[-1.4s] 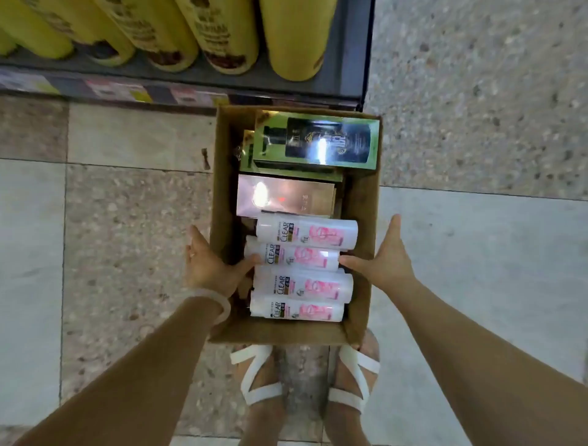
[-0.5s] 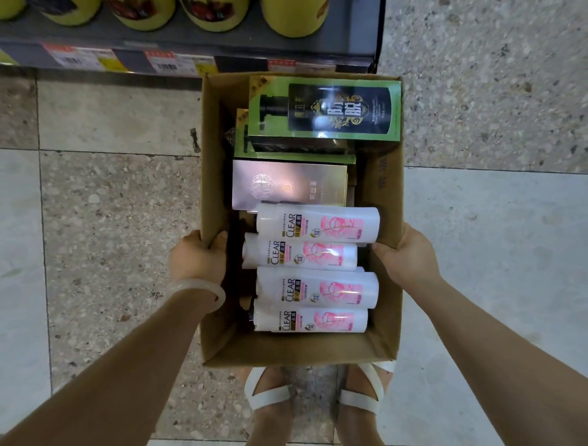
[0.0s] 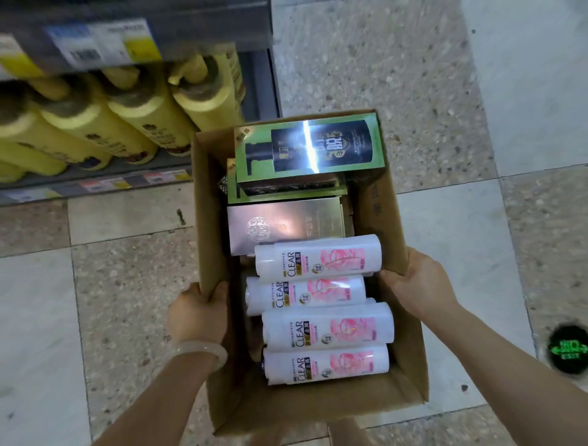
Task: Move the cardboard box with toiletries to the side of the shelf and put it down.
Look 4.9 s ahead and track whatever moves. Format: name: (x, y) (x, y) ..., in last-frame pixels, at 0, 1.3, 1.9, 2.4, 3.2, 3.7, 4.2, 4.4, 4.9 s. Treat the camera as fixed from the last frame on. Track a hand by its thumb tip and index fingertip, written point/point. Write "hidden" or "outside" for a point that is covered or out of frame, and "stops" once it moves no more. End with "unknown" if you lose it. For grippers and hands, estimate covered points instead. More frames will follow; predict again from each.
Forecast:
open cardboard box: (306, 271) hidden hidden hidden outside outside outside outside outside

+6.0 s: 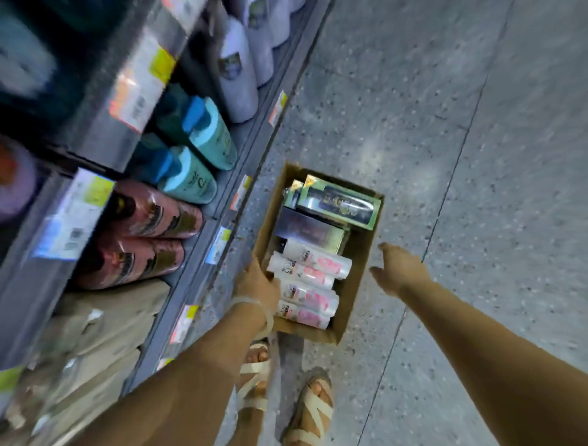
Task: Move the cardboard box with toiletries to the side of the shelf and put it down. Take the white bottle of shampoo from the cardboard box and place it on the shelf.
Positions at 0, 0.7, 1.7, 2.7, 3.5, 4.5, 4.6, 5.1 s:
white and pink CLEAR shampoo bottle: (307, 294) (307, 294) (294, 292) hidden hidden hidden hidden hidden
left hand: (275, 275)/(252, 255) (322, 305)/(295, 320) (314, 285)/(300, 301) unknown
right hand: (372, 261)/(377, 248) (342, 261)/(338, 239) (314, 272)/(310, 254) unknown

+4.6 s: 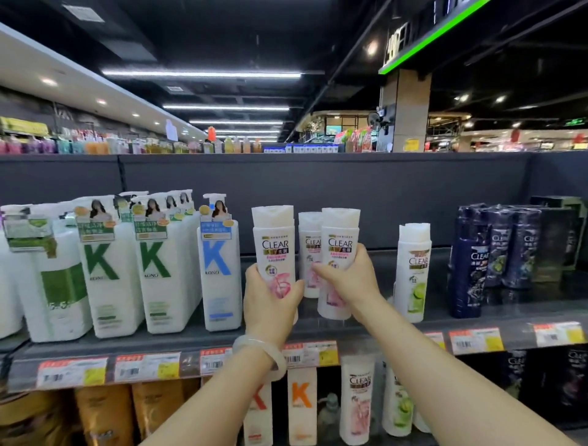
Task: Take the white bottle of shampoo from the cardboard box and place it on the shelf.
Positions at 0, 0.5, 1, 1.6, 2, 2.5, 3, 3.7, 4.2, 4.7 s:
white and pink CLEAR shampoo bottle: (338, 263) (321, 270) (318, 269) (318, 268) (317, 268) (316, 268) (314, 268) (313, 266) (316, 252) (316, 252)
white and pink CLEAR shampoo bottle: (275, 262) (270, 266) (274, 262) (281, 266) (282, 266) (284, 266) (285, 265) (287, 264) (283, 280) hidden
left hand: (301, 279)/(274, 266) (295, 284)/(270, 270) (293, 281)/(268, 264) (300, 283)/(266, 268) (301, 285)/(267, 268) (301, 285)/(267, 269) (298, 286)/(267, 270) (300, 287)/(261, 266) (237, 394)/(205, 377) outside
right hand: (312, 266)/(335, 247) (300, 274)/(321, 255) (305, 292)/(326, 276) (305, 291)/(326, 279) (305, 290)/(327, 278) (304, 292)/(325, 280) (305, 291)/(325, 280) (307, 290)/(328, 271) (266, 337)/(278, 314) outside

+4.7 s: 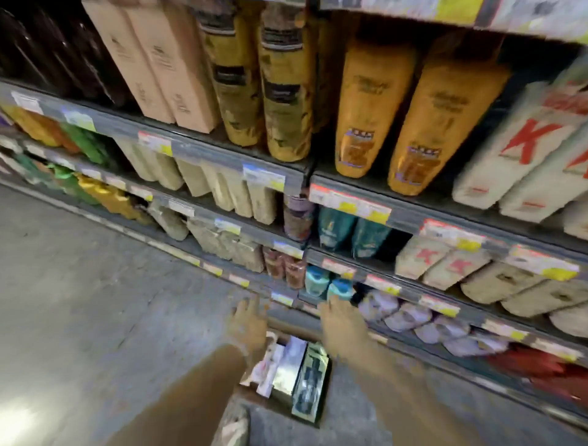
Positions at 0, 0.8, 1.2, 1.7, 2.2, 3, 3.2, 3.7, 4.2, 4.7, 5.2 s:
white and pink CLEAR shampoo bottle: (270, 370) (270, 370) (274, 363) (275, 370) (272, 367) (271, 344) (286, 314) (381, 235) hidden hidden hidden
white and pink CLEAR shampoo bottle: hidden (240, 346) (241, 347) (241, 349) (243, 350) (241, 327) (242, 298) (284, 181) hidden hidden hidden
left hand: (270, 329)/(264, 298) (242, 367)/(237, 348) (244, 361)/(234, 342) (242, 364)/(234, 351) (252, 364)/(234, 354) (246, 341)/(237, 333) (250, 318)/(240, 306) (300, 218)/(282, 184) unknown
right hand: (326, 327)/(325, 305) (254, 365)/(269, 350) (255, 361)/(277, 353) (255, 364)/(278, 361) (254, 360)/(277, 358) (255, 348)/(269, 339) (261, 321)/(275, 309) (328, 237)/(386, 223) unknown

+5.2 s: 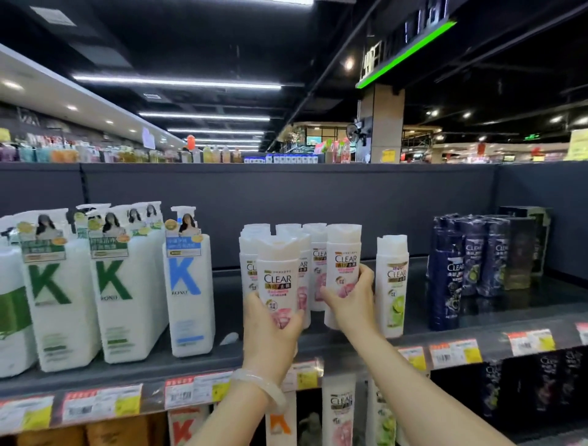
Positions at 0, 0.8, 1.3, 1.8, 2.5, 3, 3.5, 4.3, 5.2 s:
white and pink CLEAR shampoo bottle: (343, 276) (329, 277) (326, 276) (326, 276) (328, 275) (328, 275) (329, 275) hidden hidden
white and pink CLEAR shampoo bottle: (277, 294) (282, 291) (281, 289) (261, 291) (254, 292) (255, 292) (257, 292) (256, 297) (256, 297)
left hand: (303, 308)/(277, 295) (307, 303)/(280, 288) (304, 301)/(279, 288) (280, 306)/(254, 290) (276, 311)/(243, 291) (274, 315)/(243, 290) (274, 330)/(229, 296) outside outside
right hand: (320, 289)/(347, 263) (312, 306)/(335, 269) (315, 309)/(333, 272) (313, 311)/(333, 272) (313, 314)/(334, 273) (314, 313)/(335, 274) (321, 308)/(345, 266) outside outside

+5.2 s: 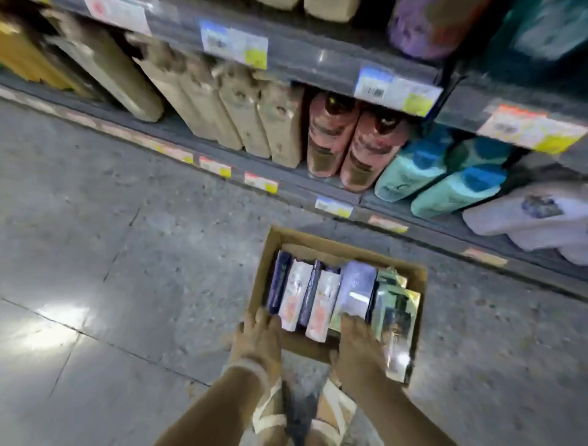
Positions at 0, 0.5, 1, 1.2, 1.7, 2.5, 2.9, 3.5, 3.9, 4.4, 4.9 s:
white and pink CLEAR shampoo bottle: (295, 295) (297, 286) (287, 282) (284, 279) (352, 218) hidden hidden hidden hidden hidden hidden
white and pink CLEAR shampoo bottle: (322, 306) (322, 300) (321, 296) (329, 290) (447, 241) hidden hidden hidden hidden hidden hidden
left hand: (279, 342)/(278, 306) (299, 313)/(281, 285) (292, 303)/(273, 288) (286, 302)/(272, 286) (370, 267)/(339, 231) unknown

